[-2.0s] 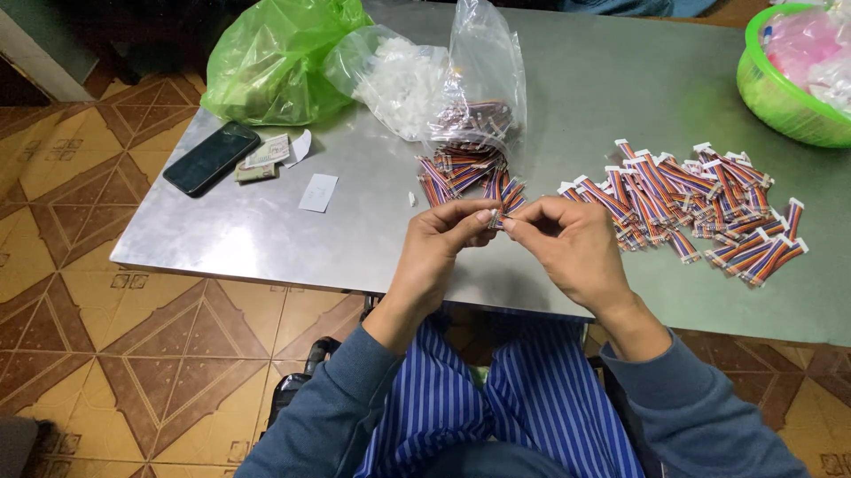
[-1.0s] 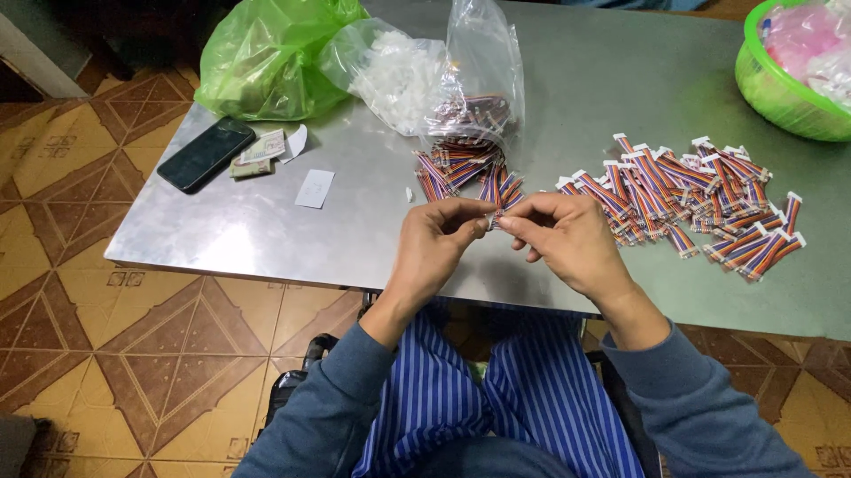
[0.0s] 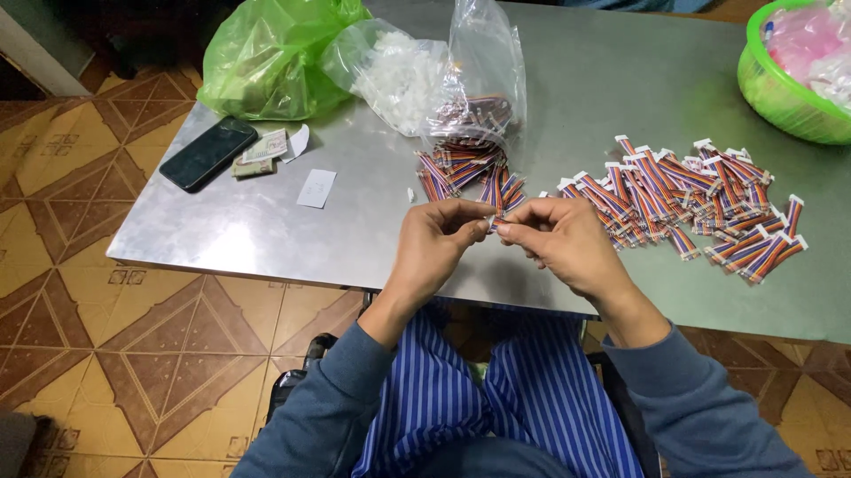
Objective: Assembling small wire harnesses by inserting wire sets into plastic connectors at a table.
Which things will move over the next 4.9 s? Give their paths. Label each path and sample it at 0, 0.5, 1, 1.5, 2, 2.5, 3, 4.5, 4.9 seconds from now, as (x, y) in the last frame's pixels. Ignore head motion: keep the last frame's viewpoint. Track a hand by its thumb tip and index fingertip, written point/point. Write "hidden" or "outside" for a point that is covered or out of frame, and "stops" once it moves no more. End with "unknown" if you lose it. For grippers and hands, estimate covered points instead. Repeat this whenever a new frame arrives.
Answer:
multicolored ribbon wire set: (511, 226) (509, 220) (504, 225) (501, 230) (502, 226) (492, 229) (532, 200) hidden (561, 208)
small white plastic connector: (492, 223) (491, 215) (488, 216) (489, 220) (488, 214) (478, 217) (518, 185) hidden (541, 197)
multicolored ribbon wire set: hidden hidden hidden hidden hidden hidden hidden (451, 224) (485, 232)
left hand: (488, 224)/(494, 206) (485, 215)/(490, 198) (484, 203)/(489, 213) (491, 208)/(494, 223) (484, 202)/(486, 223) (473, 205)/(478, 224) (443, 226)/(435, 203) (469, 228)/(462, 196) (500, 227)/(471, 191)
right hand: (503, 232)/(502, 230) (501, 226)/(500, 225) (496, 220)/(493, 221) (500, 219)/(494, 226) (488, 227)/(487, 231) (487, 234)/(484, 236) (524, 200)/(523, 209) (535, 197)/(535, 195) (482, 225)/(488, 221)

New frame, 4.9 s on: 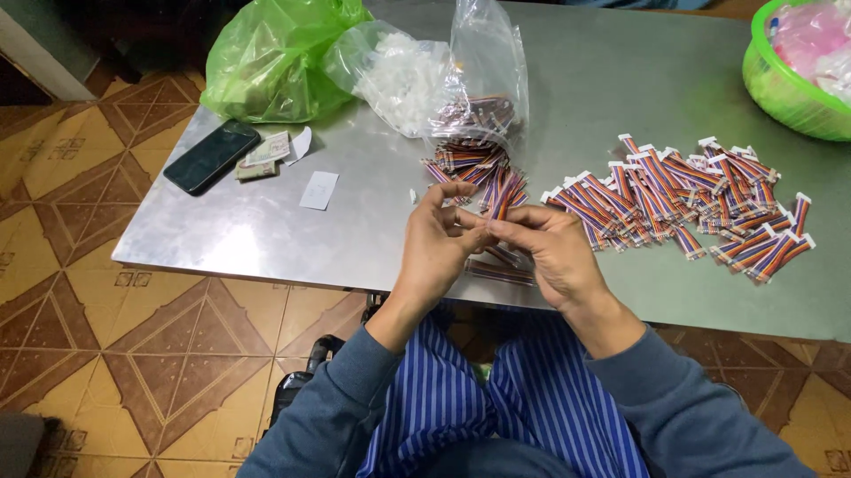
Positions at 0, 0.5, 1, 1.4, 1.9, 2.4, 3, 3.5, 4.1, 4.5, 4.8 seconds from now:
multicolored ribbon wire set: (489, 232) (510, 233) (500, 243) (501, 248) (505, 250) (502, 233) (526, 220) (522, 221) stops
small white plastic connector: (412, 195) (412, 195) (412, 195) (412, 195) (412, 195) (412, 195) (412, 195) (440, 207) (487, 211) (492, 215) (493, 220)
left hand: (505, 227)/(476, 191) (507, 255)/(496, 212) (503, 220)/(495, 213) (496, 213)/(494, 215) (507, 216)/(503, 216) (491, 211)/(490, 217) (401, 211)/(420, 184) (442, 211)/(440, 210) (482, 206)/(487, 199) (488, 211)/(492, 201) (492, 213)/(495, 202)
right hand: (487, 225)/(493, 221) (499, 211)/(511, 220) (494, 225)/(504, 228) (486, 230)/(494, 230) (486, 231)/(496, 237) (489, 227)/(491, 228) (503, 214)/(505, 215) (501, 219)/(504, 221) (507, 220)/(505, 224) stops

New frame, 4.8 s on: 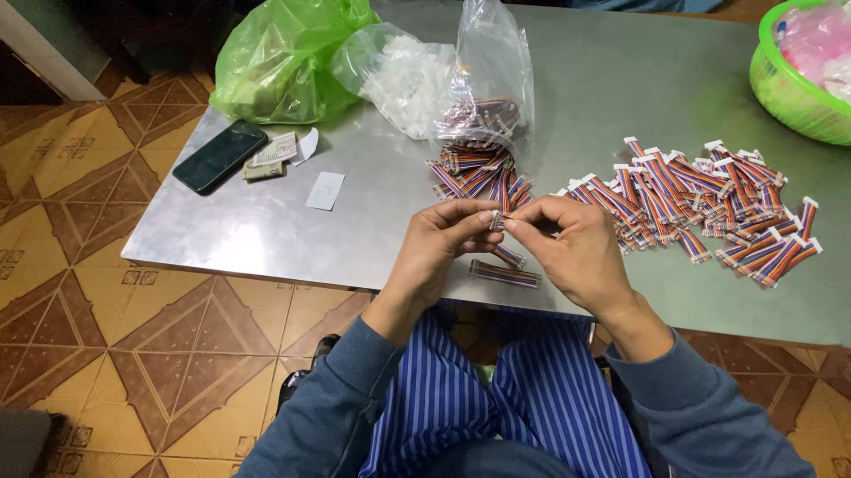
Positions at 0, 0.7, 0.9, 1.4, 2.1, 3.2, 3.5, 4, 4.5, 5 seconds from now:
left hand: (494, 214)/(497, 203) (492, 226)/(495, 209) (497, 226)/(500, 210) (496, 226)/(501, 209) (493, 220)/(494, 205) (491, 220)/(494, 206) (494, 220)/(498, 203) (488, 209)/(490, 211) (496, 212)/(500, 224) (485, 205)/(490, 223)
right hand: (514, 224)/(512, 230) (506, 232)/(504, 232) (513, 229)/(508, 233) (509, 238)/(515, 238) (502, 235)/(510, 238) (501, 231)/(504, 234) (505, 229)/(508, 228) (497, 231)/(502, 219) (510, 220)/(504, 226) (494, 231)/(495, 228)

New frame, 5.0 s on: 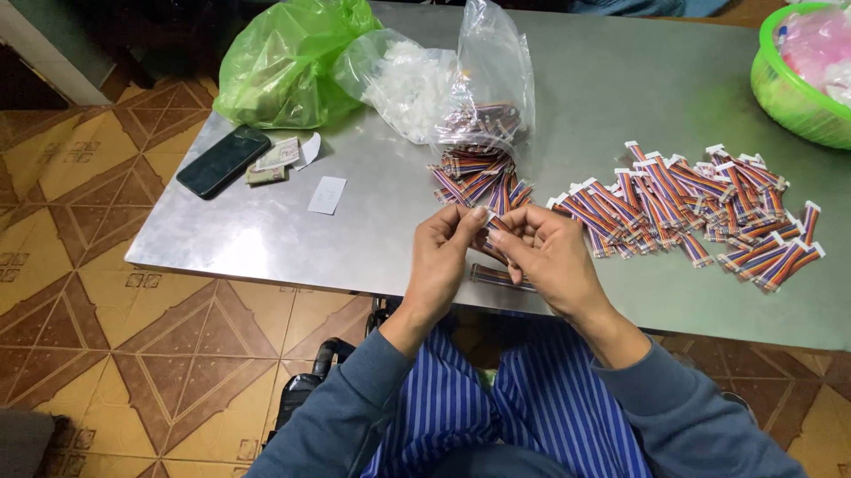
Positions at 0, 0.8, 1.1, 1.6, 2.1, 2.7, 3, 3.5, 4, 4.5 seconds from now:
multicolored ribbon wire set: (507, 231) (504, 232) (506, 236) (512, 252) (575, 225) hidden hidden hidden hidden hidden
multicolored ribbon wire set: (502, 257) (502, 257) (502, 257) (502, 257) (502, 257) (501, 236) (503, 227) (511, 237) (517, 238) (520, 242)
left hand: (485, 209)/(490, 227) (489, 212)/(494, 227) (488, 212)/(492, 228) (488, 210)/(495, 227) (469, 250)/(485, 241) (497, 244)/(491, 223) (499, 235)/(500, 231) (508, 240)/(509, 243) (516, 259)/(516, 262) (526, 261)/(526, 258)
right hand: (494, 235)/(495, 232) (491, 241)/(492, 243) (493, 236)/(496, 237) (496, 236)/(496, 241) (613, 186)/(627, 170) (508, 220)/(515, 226) (504, 210)/(512, 210) (496, 233)/(503, 234) (509, 221)/(518, 224) (510, 223)/(519, 228)

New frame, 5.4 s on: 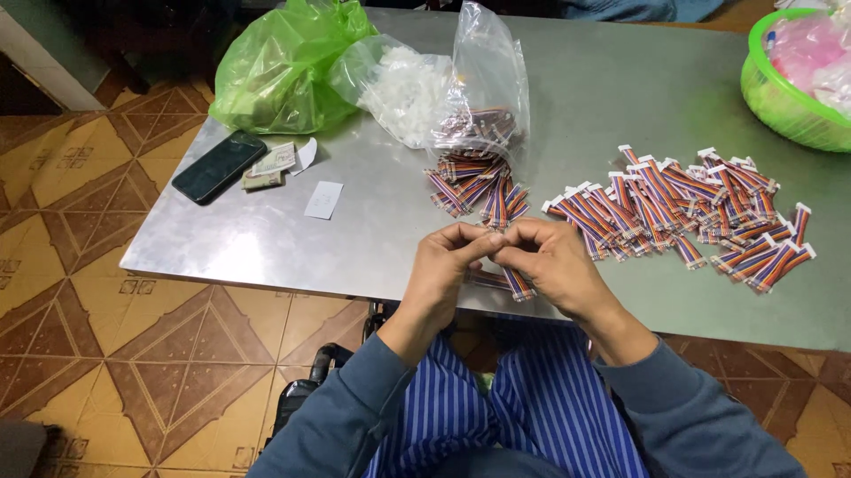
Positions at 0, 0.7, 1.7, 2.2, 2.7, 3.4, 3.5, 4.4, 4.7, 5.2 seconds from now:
clear plastic bag of white connectors: (398, 90) (398, 90) (398, 90) (390, 85) (381, 121) (371, 158) (369, 158) (391, 100) (382, 87) (359, 109)
multicolored ribbon wire set: (512, 268) (511, 238) (514, 232) (520, 233) (510, 232) stops
left hand: (503, 236)/(496, 237) (504, 230)/(495, 225) (414, 186)/(397, 156) (356, 114)/(362, 104) (344, 129)/(351, 113) (357, 118)/(293, 97) (353, 138)/(288, 116) (357, 64)/(349, 68) (345, 68)/(341, 53) (345, 68)/(295, 38)
right hand: (493, 257)/(501, 259) (500, 233)/(499, 233) stops

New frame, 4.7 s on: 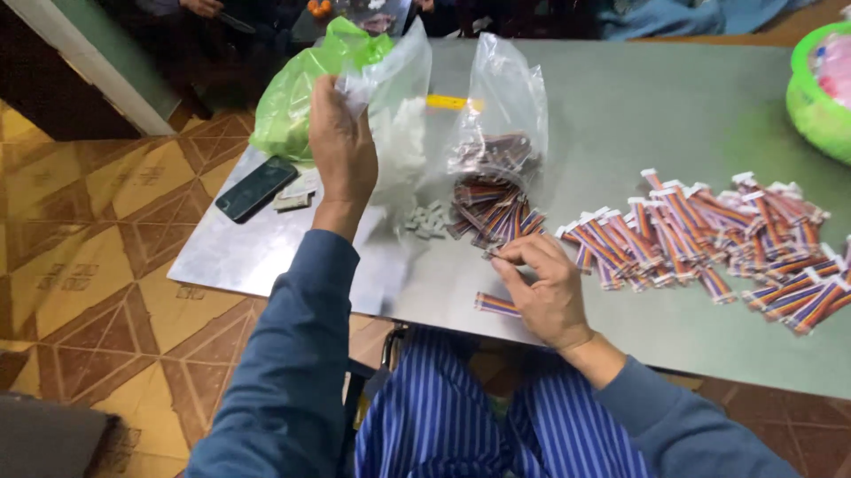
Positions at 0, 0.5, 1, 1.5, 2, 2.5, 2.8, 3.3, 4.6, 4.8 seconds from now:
clear plastic bag of white connectors: (391, 119) (375, 138) (342, 158) stops
multicolored ribbon wire set: (511, 260) (513, 261) (531, 249) (593, 242) (604, 257) (594, 267) (596, 264) (577, 263) (517, 274) (512, 273)
multicolored ribbon wire set: (507, 307) (507, 307) (507, 307) (514, 276) (503, 278) (503, 278) (503, 278) (503, 278) hidden hidden
heap of small white plastic connectors: (427, 220) (427, 220) (427, 220) (427, 220) (427, 220) (417, 205) (410, 222) (405, 228) (412, 238) (412, 238)
pile of wire harnesses with white connectors: (710, 244) (710, 244) (710, 244) (725, 241) (723, 239) (733, 244) stops
left hand: (356, 104)/(352, 91) (361, 102)/(317, 77) (484, 295)/(476, 237) (507, 293)/(496, 248) (442, 270)/(441, 242) (447, 235)/(444, 219) (443, 265)/(453, 244) (467, 243)/(466, 243) (495, 265)/(494, 270) (490, 262)/(490, 272)
right hand: (498, 258)/(500, 266) (498, 258)/(502, 264) (517, 244)/(516, 254) (579, 236)/(573, 238) (588, 250)/(586, 253) (580, 264)/(583, 268) (589, 254)/(588, 260) (560, 255)/(565, 260) (500, 281)/(502, 282) (498, 280)/(498, 278)

